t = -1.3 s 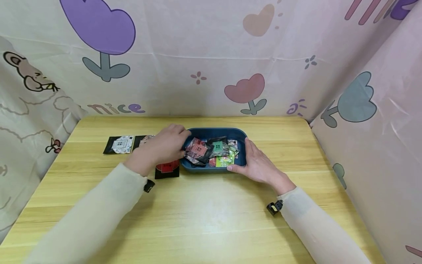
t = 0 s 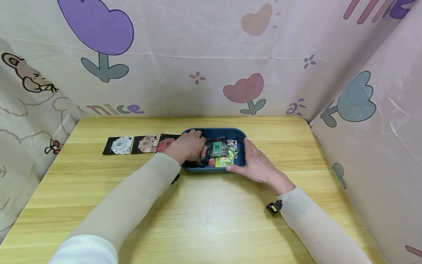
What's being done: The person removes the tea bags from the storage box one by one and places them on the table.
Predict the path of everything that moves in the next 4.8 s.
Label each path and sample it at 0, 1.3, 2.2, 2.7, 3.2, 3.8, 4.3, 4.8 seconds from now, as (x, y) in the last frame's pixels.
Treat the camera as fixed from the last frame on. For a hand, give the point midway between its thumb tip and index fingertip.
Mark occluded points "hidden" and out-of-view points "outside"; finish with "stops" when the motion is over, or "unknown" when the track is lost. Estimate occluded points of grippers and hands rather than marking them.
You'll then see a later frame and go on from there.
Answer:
pink and black tea bag: (202, 150) (205, 150) (180, 139) (148, 152) (140, 165) (143, 165) (143, 165) (137, 166)
left hand: (198, 151) (207, 152) (177, 142) (143, 153) (135, 166) (139, 167) (140, 166) (151, 153)

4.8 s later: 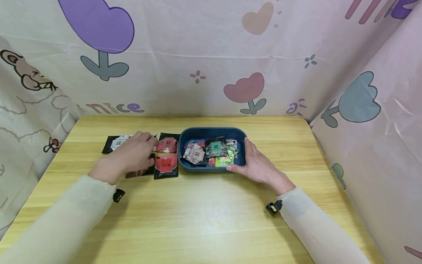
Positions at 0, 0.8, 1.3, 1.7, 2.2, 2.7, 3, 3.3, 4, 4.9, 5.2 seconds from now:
beige and black tea bag: (194, 153) (194, 153) (199, 156) (200, 155) (200, 155) (201, 155) (200, 155) (199, 153) (197, 151) (165, 148) (136, 149)
left hand: (151, 152) (195, 148) (192, 153) (196, 154) (196, 154) (196, 155) (197, 154) (195, 153) (193, 149) (160, 148) (130, 150)

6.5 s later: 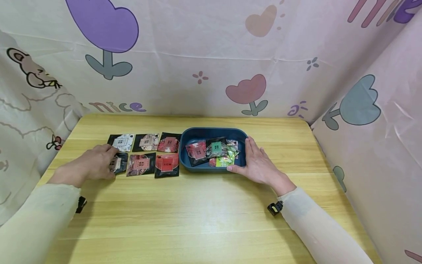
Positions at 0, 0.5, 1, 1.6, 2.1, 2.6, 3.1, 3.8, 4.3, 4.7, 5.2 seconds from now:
left hand: (108, 164) (110, 160) (151, 153) (185, 154) (188, 150) (189, 150) unknown

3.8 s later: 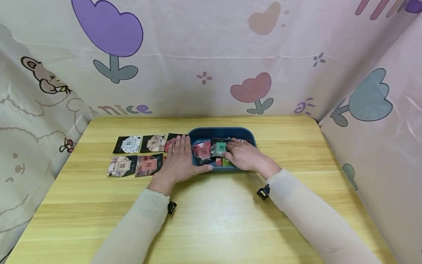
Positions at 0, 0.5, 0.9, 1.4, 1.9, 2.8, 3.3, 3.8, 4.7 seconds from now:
green and black tea bag: (221, 147) (222, 150) (219, 150) (220, 151) (222, 149) (269, 123) (261, 137) stops
right hand: (220, 150) (225, 147) (215, 149) (215, 150) (217, 150) (266, 125) (259, 136) (257, 137) (252, 123)

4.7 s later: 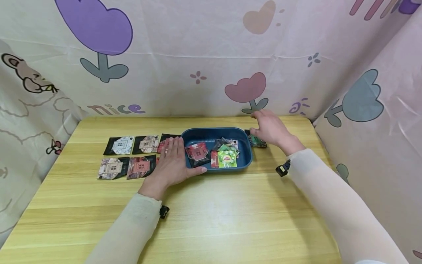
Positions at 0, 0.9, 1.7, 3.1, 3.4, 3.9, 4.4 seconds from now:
yellow-green tea bag: (228, 159) (226, 158) (224, 154) stops
right hand: (247, 123) (223, 160) (219, 155) stops

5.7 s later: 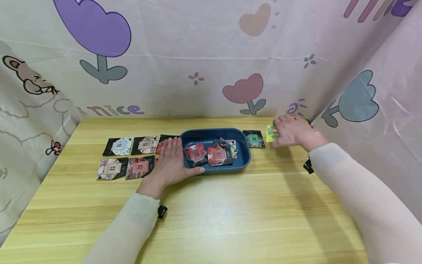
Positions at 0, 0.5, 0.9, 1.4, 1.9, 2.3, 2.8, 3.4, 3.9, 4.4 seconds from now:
right hand: (271, 135) (270, 138) (269, 138) (268, 133) (236, 127) (215, 154) stops

